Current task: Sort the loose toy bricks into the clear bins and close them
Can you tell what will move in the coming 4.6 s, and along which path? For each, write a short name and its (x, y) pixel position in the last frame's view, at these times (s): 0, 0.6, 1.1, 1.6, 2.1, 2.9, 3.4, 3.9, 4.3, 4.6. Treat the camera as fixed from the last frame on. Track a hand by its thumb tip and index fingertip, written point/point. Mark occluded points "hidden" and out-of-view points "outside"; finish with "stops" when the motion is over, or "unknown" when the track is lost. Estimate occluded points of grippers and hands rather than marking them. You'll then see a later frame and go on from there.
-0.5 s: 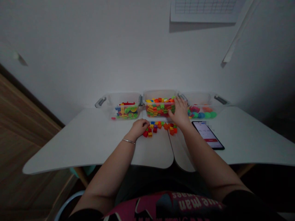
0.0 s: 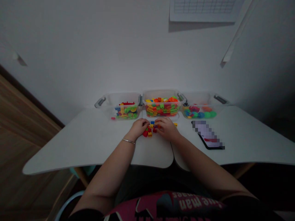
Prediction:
purple brick: (155, 129) (155, 129) (156, 127) (157, 126) (176, 100) hidden hidden hidden hidden hidden
blue brick: (153, 123) (153, 123) (153, 123) (153, 123) (153, 123) (153, 123) (153, 123) (153, 124) (155, 126) (161, 118)
right hand: (156, 128)/(154, 126) (156, 130)/(151, 131) (157, 130)/(154, 125) (157, 126)/(155, 123) (177, 102)/(174, 99) (167, 111)/(170, 100) (156, 127)/(152, 122) (156, 127)/(153, 123) (155, 127)/(154, 127) (156, 128)/(154, 128)

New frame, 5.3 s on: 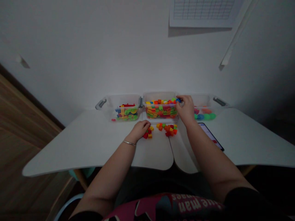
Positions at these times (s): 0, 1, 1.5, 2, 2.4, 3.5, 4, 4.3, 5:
small yellow brick: (152, 128) (152, 128) (154, 129) (157, 125) (176, 105) hidden hidden hidden hidden
right hand: (178, 102)/(175, 98) (156, 125)/(151, 121) (156, 130)/(153, 130) (158, 126)/(154, 123) (176, 107)/(173, 103) (169, 112)/(172, 101) (155, 130)/(152, 129) (153, 134)/(149, 132) (154, 135)/(148, 134)

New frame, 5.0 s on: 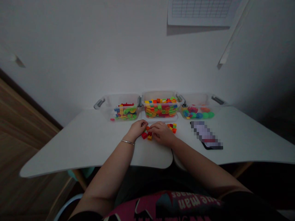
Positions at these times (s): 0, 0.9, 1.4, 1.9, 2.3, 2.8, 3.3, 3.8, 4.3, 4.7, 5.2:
small red brick: (150, 133) (169, 111) (168, 101) stops
bright orange brick: (160, 127) (160, 127) (160, 127) (160, 127) (160, 127) (159, 127) (158, 127) (156, 127) (157, 126) (157, 125) (165, 112)
yellow square brick: (157, 124) (157, 124) (157, 124) (157, 124) (157, 124) (158, 126) (155, 127) (154, 128) (154, 128) (153, 126) (146, 120)
left hand: (146, 124)/(148, 126) (149, 126)/(150, 127) (148, 126)/(149, 126) (147, 125)/(149, 126) (147, 126)/(149, 126) (147, 125)/(149, 126) (149, 126)/(151, 126) (152, 130)/(153, 127) (154, 130)/(154, 127) (152, 128)/(153, 126) (147, 122)/(148, 118)
right hand: (153, 134)/(147, 133) (167, 114)/(167, 112) (170, 103)/(167, 102) (165, 111)/(167, 100) (161, 118)/(158, 116) (159, 127)/(157, 125) (158, 129)/(156, 122) (155, 129)/(156, 127) (156, 128)/(157, 126) (156, 127)/(157, 125) (163, 113)/(161, 110)

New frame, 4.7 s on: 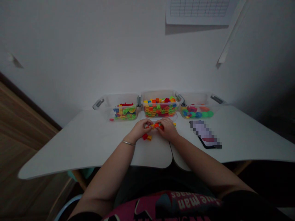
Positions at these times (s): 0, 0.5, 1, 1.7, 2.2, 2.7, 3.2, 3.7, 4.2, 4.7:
bright orange brick: (156, 125) (164, 112) (164, 103) hidden hidden hidden hidden hidden hidden hidden
yellow square brick: (153, 126) (145, 120) (146, 122) (148, 124) (149, 124) (152, 124) (157, 123) (179, 98) (174, 102) hidden
left hand: (151, 128)/(152, 126) (146, 122)/(147, 118) (146, 122)/(146, 121) (148, 125)/(149, 123) (148, 128)/(150, 123) (151, 128)/(152, 123) (151, 127)/(153, 123) (150, 126)/(152, 126) stops
right hand: (156, 127)/(156, 125) (162, 113)/(161, 110) (164, 101)/(162, 103) (163, 119)/(160, 114) (159, 128)/(157, 126) (155, 126)/(153, 122) (157, 124)/(156, 121) (181, 97)/(178, 97) (171, 105)/(172, 101) (168, 109)/(168, 101)

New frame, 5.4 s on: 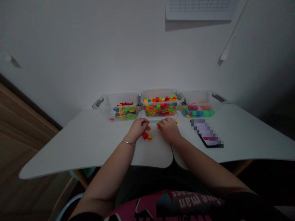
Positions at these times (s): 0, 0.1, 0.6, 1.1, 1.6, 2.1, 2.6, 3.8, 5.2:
small orange brick: (159, 127) (159, 127) (156, 128) (155, 129) (166, 102) hidden hidden hidden hidden
red square brick: (145, 136) (145, 136) (145, 136) (145, 136) (145, 136) (145, 136) (145, 136) (151, 130) (161, 104)
left hand: (147, 124)/(149, 123) (146, 124)/(149, 123) (147, 123)/(149, 123) (147, 123)/(149, 123) (146, 123)/(148, 124) (144, 123)/(146, 124) (144, 122)/(147, 124) (145, 121)/(147, 123) (151, 127)/(155, 124)
right hand: (159, 126)/(157, 126) (159, 127)/(158, 127) (157, 129)/(153, 130) (155, 129)/(153, 129) (168, 103)/(164, 101) (161, 109)/(161, 100) (157, 117)/(157, 108) (152, 130)/(150, 130) (160, 105)/(160, 100)

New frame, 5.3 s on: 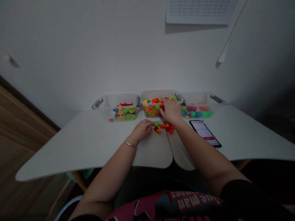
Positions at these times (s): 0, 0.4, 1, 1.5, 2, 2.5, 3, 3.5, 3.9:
golden yellow brick: (159, 131) (159, 131) (159, 131) (158, 131) (158, 129) (172, 103) (166, 103) hidden hidden
green and red brick: (156, 128) (156, 128) (152, 129) (151, 128) (150, 129) (150, 129) (150, 128) (149, 128) (146, 126)
left hand: (151, 127)/(155, 125) (152, 129)/(156, 126) (154, 132)/(157, 130) (152, 131)/(154, 129) (151, 131)/(154, 130) (151, 130)/(153, 130) (151, 130)/(153, 128) (150, 130)/(152, 125) (147, 128)/(148, 126)
right hand: (160, 108)/(161, 99) (160, 109)/(160, 99) (158, 116)/(156, 112) (157, 131)/(158, 128) (157, 131)/(156, 129) (171, 106)/(170, 104) (164, 103)/(164, 103) (163, 106)/(163, 100) (163, 113)/(160, 106)

